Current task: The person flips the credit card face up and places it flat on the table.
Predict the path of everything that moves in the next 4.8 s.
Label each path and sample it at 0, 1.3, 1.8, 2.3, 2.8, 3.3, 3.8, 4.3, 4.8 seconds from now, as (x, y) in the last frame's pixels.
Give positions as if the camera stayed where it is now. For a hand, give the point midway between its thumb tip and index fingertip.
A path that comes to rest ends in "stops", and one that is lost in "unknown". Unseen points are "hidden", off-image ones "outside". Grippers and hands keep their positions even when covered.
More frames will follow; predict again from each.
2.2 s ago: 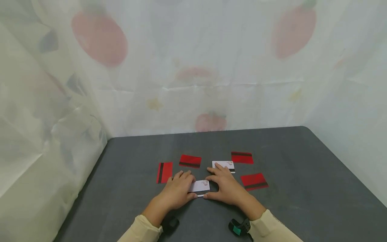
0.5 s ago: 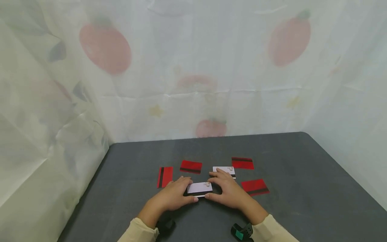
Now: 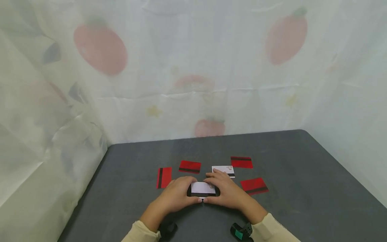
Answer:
left hand: (195, 191) (198, 191) (198, 191) (198, 191) (199, 191) (200, 190) (200, 190) (201, 187) (203, 190)

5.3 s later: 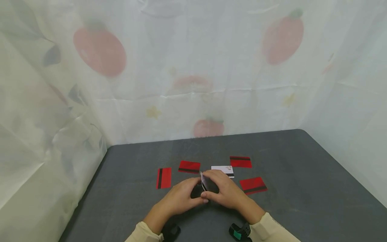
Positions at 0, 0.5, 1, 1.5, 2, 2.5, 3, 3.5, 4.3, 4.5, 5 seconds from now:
left hand: (203, 191) (203, 190) (200, 193) (198, 197) stops

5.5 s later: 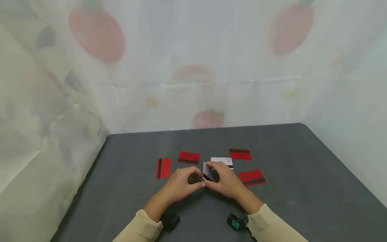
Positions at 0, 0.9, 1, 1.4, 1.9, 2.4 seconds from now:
white floral card with black stripe: (207, 173) (204, 174) (204, 173) (203, 174) (202, 181) (201, 185)
left hand: (200, 183) (199, 179) (197, 178) (195, 176) (194, 184) (192, 187)
right hand: (201, 174) (199, 173) (199, 172) (200, 174) (199, 183) (199, 185)

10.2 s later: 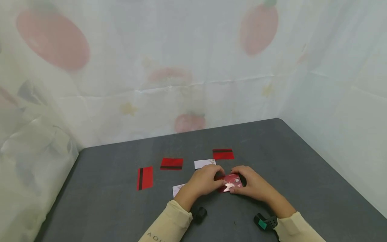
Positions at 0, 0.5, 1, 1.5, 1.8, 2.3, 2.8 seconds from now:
white floral card with black stripe: (205, 163) (211, 167) (210, 165) (210, 166) (210, 168) stops
left hand: (221, 179) (215, 172) (209, 168) (207, 170) stops

